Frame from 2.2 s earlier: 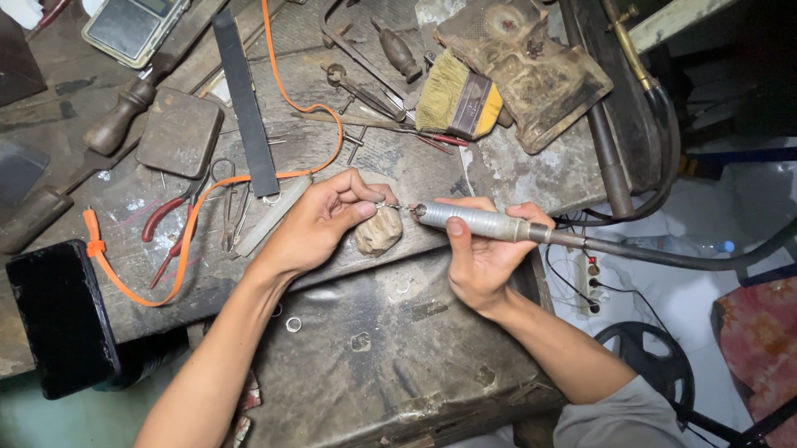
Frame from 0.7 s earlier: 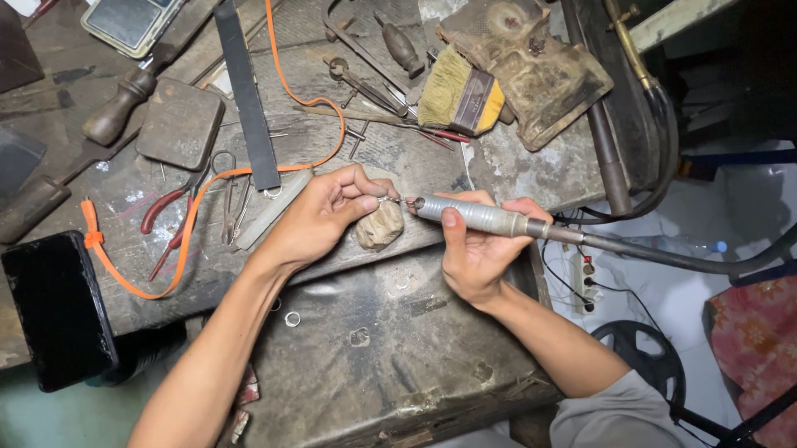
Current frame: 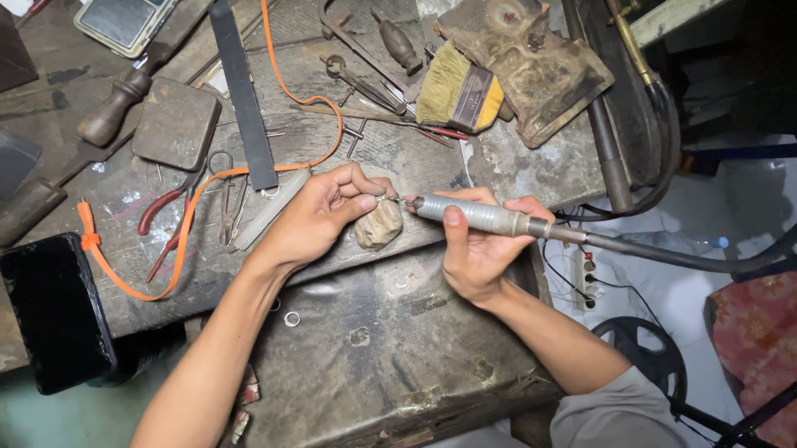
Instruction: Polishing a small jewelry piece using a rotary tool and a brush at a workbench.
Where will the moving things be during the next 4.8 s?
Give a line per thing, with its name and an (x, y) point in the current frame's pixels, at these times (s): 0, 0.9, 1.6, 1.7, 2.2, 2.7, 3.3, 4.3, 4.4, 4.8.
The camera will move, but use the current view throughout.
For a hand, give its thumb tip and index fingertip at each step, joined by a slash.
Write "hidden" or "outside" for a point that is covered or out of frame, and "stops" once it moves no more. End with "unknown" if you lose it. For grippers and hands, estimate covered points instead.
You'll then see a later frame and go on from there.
silver flex-shaft rotary tool handpiece: (477, 215) (476, 214) (472, 217) (474, 217) (480, 216) (479, 182) (444, 159) stops
small awl with dark turned handle: (398, 45) (398, 45) (398, 45) (398, 45) (398, 45) (398, 45) hidden (428, 216) stops
right hand: (452, 210)/(504, 207) (452, 207)/(502, 207) (447, 210)/(501, 207) (448, 210)/(501, 207) (459, 208)/(512, 204) (492, 188)/(494, 199) (405, 50)/(393, 21) (405, 208)/(387, 199) stops

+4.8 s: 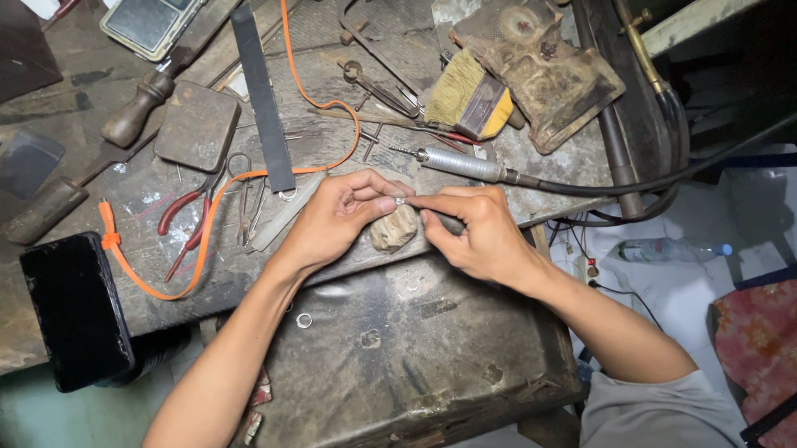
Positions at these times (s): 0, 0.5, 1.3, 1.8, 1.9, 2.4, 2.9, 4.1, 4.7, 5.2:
right hand: (424, 213)/(408, 206) (425, 212)/(408, 205) (420, 208)/(421, 209) (419, 209)/(430, 217) (428, 215)/(428, 208) (432, 212)/(425, 199) (419, 210)/(428, 212) (419, 213)/(433, 214) (419, 214)/(421, 216) (422, 211)/(418, 212)

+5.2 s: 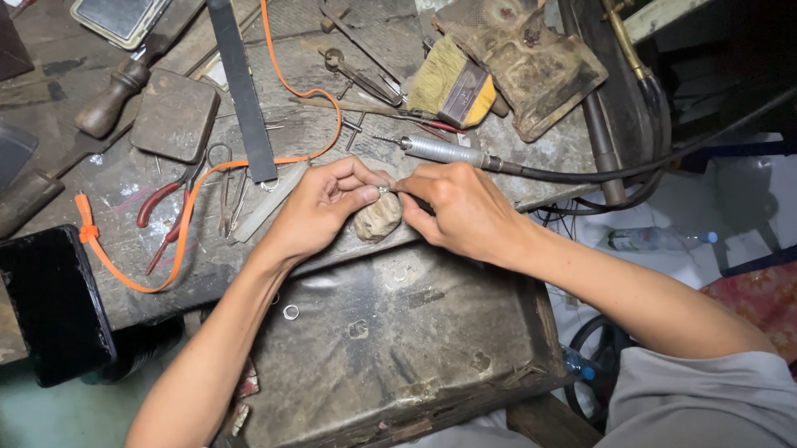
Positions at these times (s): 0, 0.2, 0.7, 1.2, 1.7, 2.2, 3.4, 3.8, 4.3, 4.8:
silver flex-shaft rotary tool handpiece: (446, 152) (446, 152) (446, 152) (446, 152) (446, 152) (446, 152) (446, 152) (474, 155) (515, 209) (478, 190)
small awl with dark turned handle: (421, 203) (421, 204) (416, 203) hidden hidden hidden (384, 70) stops
right hand: (404, 197)/(401, 198) (403, 197)/(400, 199) (401, 199)/(405, 199) (412, 202)/(411, 195) (414, 205)/(408, 195) (412, 202)/(407, 189) (422, 134)/(418, 111) (446, 159)/(461, 130) (477, 221)/(521, 185) (452, 184)/(500, 174)

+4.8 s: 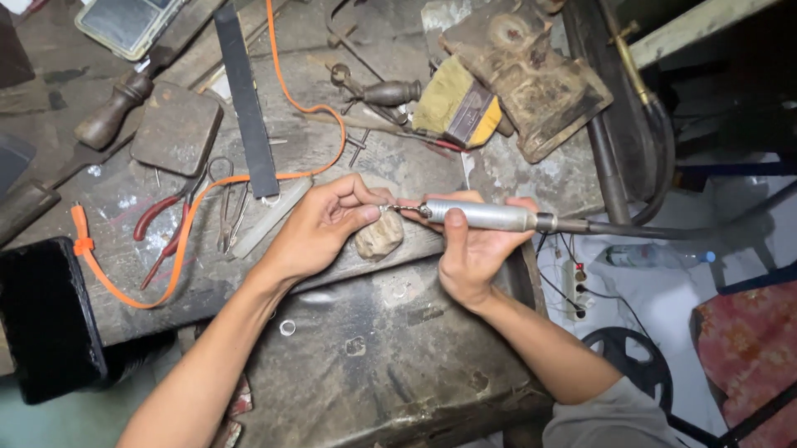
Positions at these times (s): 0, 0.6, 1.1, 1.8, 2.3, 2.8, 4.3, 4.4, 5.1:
right hand: (456, 209)/(504, 200) (449, 214)/(499, 207) (447, 213)/(499, 208) (439, 210)/(495, 209) (442, 213)/(499, 209) (438, 210)/(497, 206) (438, 210)/(495, 206) (436, 210)/(493, 207) (429, 212)/(493, 211)

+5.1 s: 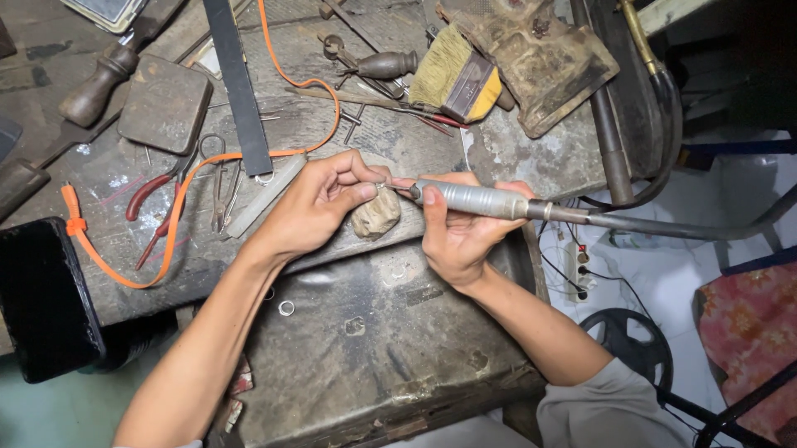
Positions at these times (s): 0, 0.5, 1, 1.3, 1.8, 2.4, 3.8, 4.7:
right hand: (427, 188)/(493, 186) (427, 191)/(489, 188) (450, 191)/(511, 190) (430, 195)/(491, 192) (416, 202)/(481, 201) (415, 198)/(479, 199) (417, 193)/(477, 190) (438, 198)/(495, 200)

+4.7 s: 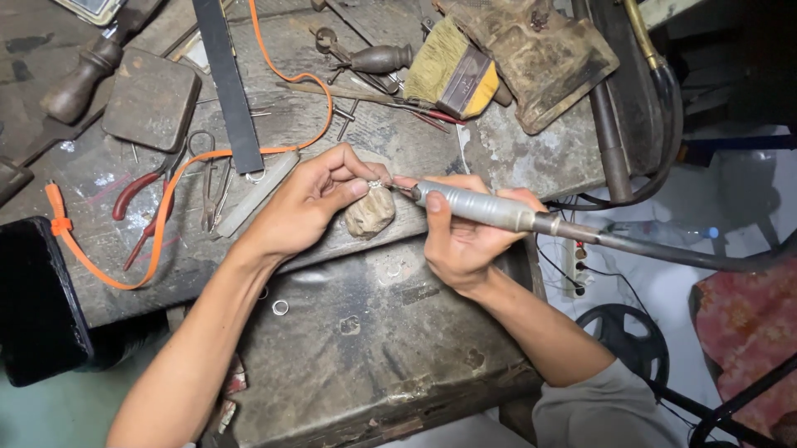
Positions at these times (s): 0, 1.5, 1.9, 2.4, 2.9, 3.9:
silver flex-shaft rotary tool handpiece: (476, 207) (469, 204) (463, 200) (454, 197) (454, 207) (489, 210)
left hand: (367, 187)/(377, 179) (369, 188)/(379, 178) (369, 188)/(379, 178) (369, 187)/(379, 177) (367, 187)/(377, 177) (369, 170)/(390, 167)
right hand: (436, 196)/(494, 198) (429, 195)/(487, 192) (422, 191)/(478, 187) (412, 191)/(463, 186) (413, 199)/(468, 197) (447, 198)/(505, 197)

